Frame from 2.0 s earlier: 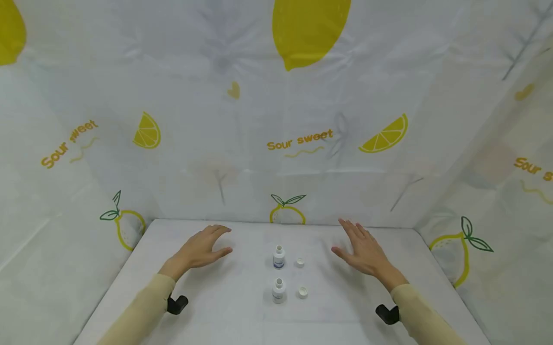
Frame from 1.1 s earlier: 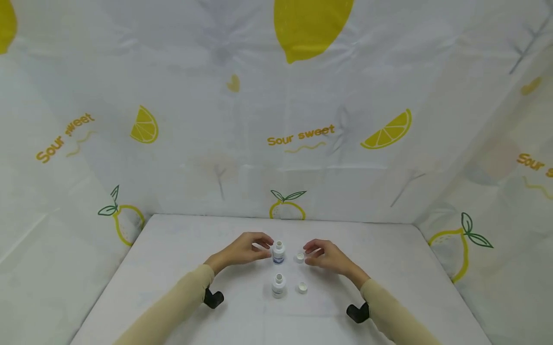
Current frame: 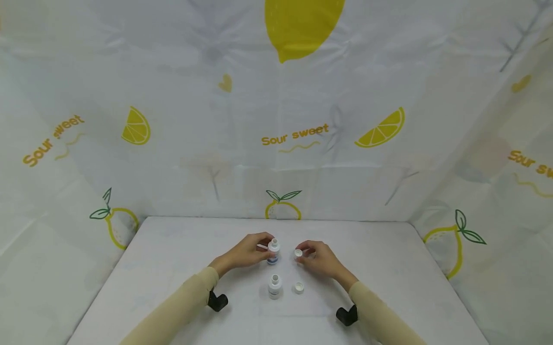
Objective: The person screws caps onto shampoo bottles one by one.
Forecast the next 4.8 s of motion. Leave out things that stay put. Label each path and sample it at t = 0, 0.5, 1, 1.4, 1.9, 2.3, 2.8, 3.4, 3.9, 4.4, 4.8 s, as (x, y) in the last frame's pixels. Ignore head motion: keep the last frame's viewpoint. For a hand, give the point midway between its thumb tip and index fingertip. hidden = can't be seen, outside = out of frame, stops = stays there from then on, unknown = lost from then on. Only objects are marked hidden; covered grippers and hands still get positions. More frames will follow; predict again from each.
white screw cap: (298, 253) (295, 242) (290, 244) stops
right hand: (303, 257) (299, 245) (292, 246) stops

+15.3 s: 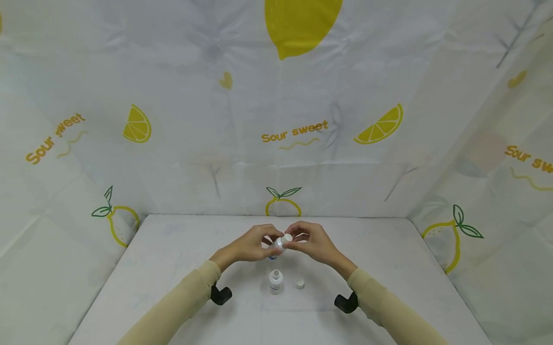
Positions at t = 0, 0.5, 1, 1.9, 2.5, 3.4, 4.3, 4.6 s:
right hand: (291, 242) (291, 242) (291, 242) (291, 243) (292, 243) (291, 241) (305, 254) (308, 269)

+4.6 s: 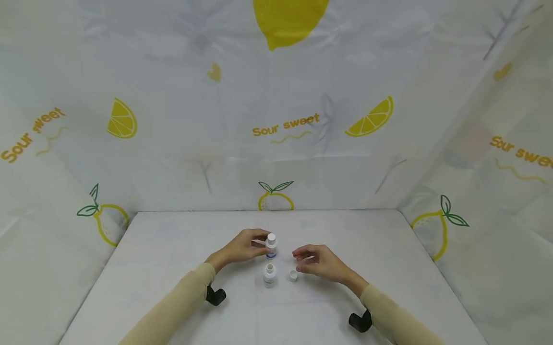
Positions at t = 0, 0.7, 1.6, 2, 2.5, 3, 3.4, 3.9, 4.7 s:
small white shampoo bottle: (270, 276) (270, 276) (268, 270) (269, 265) stops
white screw cap: (294, 276) (294, 275) (293, 268) (288, 255) (282, 256) (279, 254) stops
left hand: (278, 246) (269, 271) (275, 272) (277, 268) stops
right hand: (301, 263) (300, 277) (298, 272) (292, 261) (286, 260) stops

